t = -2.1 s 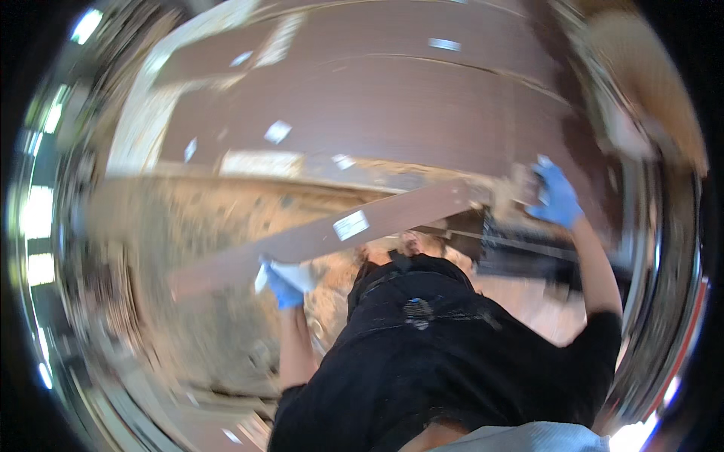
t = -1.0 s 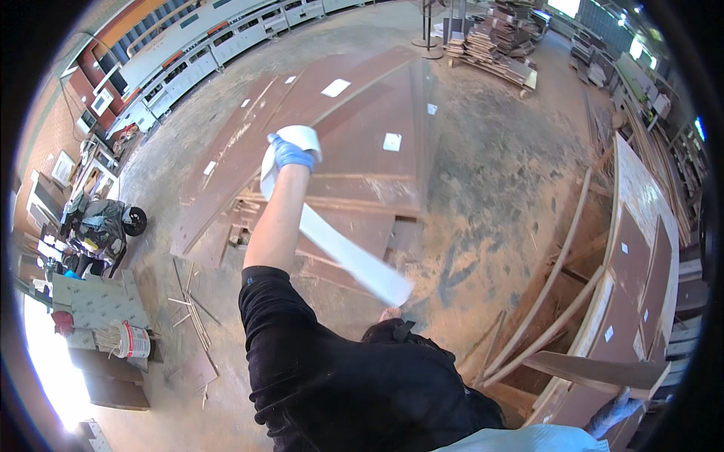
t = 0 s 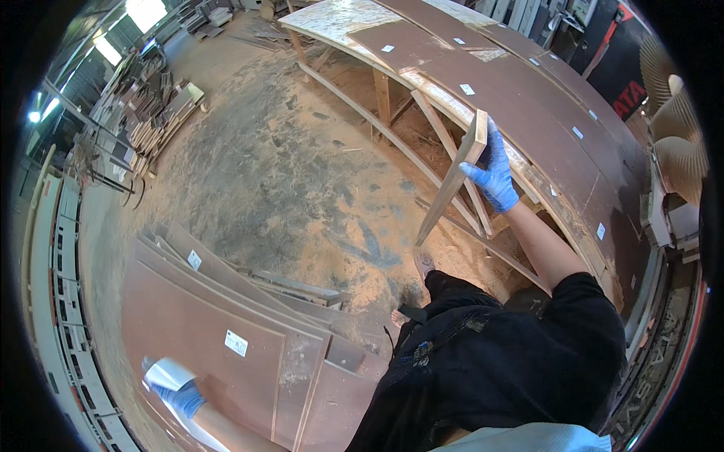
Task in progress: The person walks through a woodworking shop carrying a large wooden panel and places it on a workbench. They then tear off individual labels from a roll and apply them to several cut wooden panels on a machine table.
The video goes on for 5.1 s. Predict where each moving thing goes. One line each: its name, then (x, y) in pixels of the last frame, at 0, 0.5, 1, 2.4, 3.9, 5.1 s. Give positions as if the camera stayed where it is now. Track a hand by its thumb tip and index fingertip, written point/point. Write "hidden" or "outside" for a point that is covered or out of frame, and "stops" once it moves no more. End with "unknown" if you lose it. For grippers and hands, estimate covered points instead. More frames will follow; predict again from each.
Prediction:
white label backing strip: (170, 379) (253, 187) (286, 167) (232, 111) (170, 125) (160, 112)
short narrow brown plank: (455, 175) (428, 110) (322, 122) (243, 94) (170, 120) (163, 107)
squarish brown panel: (396, 45) (396, 45) (396, 45) (354, 24) (216, 66) (171, 83)
left hand: (152, 369)/(149, 354) (326, 176)/(319, 166) (312, 161)/(309, 159) (241, 105)/(240, 108) (169, 120)/(171, 124) (160, 108)/(161, 112)
right hand: (459, 165)/(484, 118) (427, 102)/(446, 72) (392, 68)/(403, 74) (332, 51)/(329, 56) (224, 59)/(223, 61) (199, 80)/(202, 82)

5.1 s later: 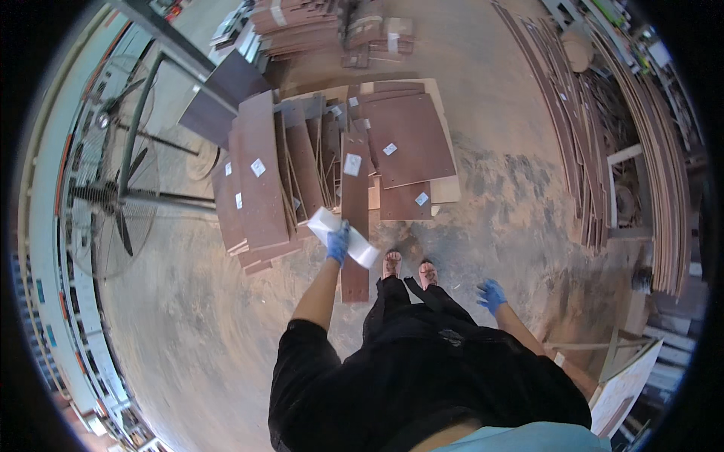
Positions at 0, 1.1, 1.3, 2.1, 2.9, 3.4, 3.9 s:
white label backing strip: (343, 237) (555, 366) (556, 383) outside outside outside outside
left hand: (344, 220)/(342, 224) (527, 392)/(531, 391) (530, 401)/(532, 401) (540, 447)/(537, 445) outside outside outside
right hand: (483, 279)/(482, 277) (534, 407)/(531, 396) (547, 403)/(542, 406) outside outside outside outside

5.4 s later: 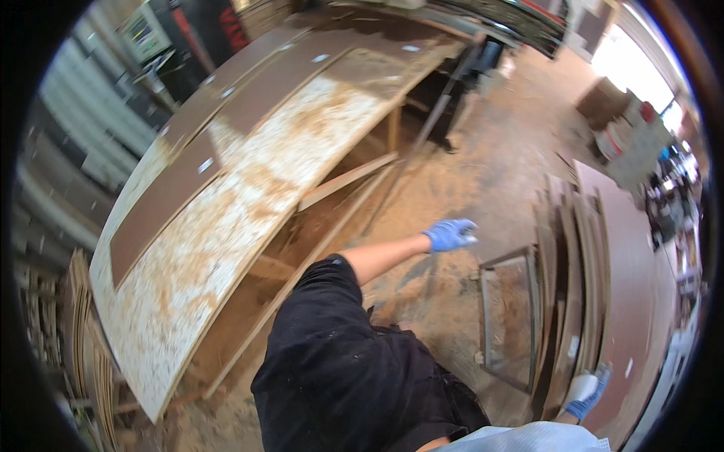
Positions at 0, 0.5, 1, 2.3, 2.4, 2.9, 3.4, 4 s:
white label backing strip: (583, 388) (315, 222) (279, 215) (455, 448) outside (568, 449) (474, 237) (387, 191)
large brown panel: (628, 294) (588, 213) (588, 213) (588, 213) (588, 213) hidden hidden hidden
long brown panel: (164, 209) (164, 209) (171, 203) (537, 274) (578, 303) (618, 304) (628, 237) (628, 237)
left hand: (475, 244)/(474, 230) (209, 192)/(221, 197) (209, 188)/(215, 189) (469, 239)/(477, 242) (555, 275)/(556, 282) (602, 290)/(596, 286) (331, 122)/(336, 126) (284, 93)/(295, 101)
right hand: (603, 374)/(605, 365) (305, 199)/(308, 198) (272, 188)/(274, 190) (517, 451)/(523, 434) outside (605, 451)/(606, 449) (484, 217)/(475, 220) (411, 183)/(407, 189)

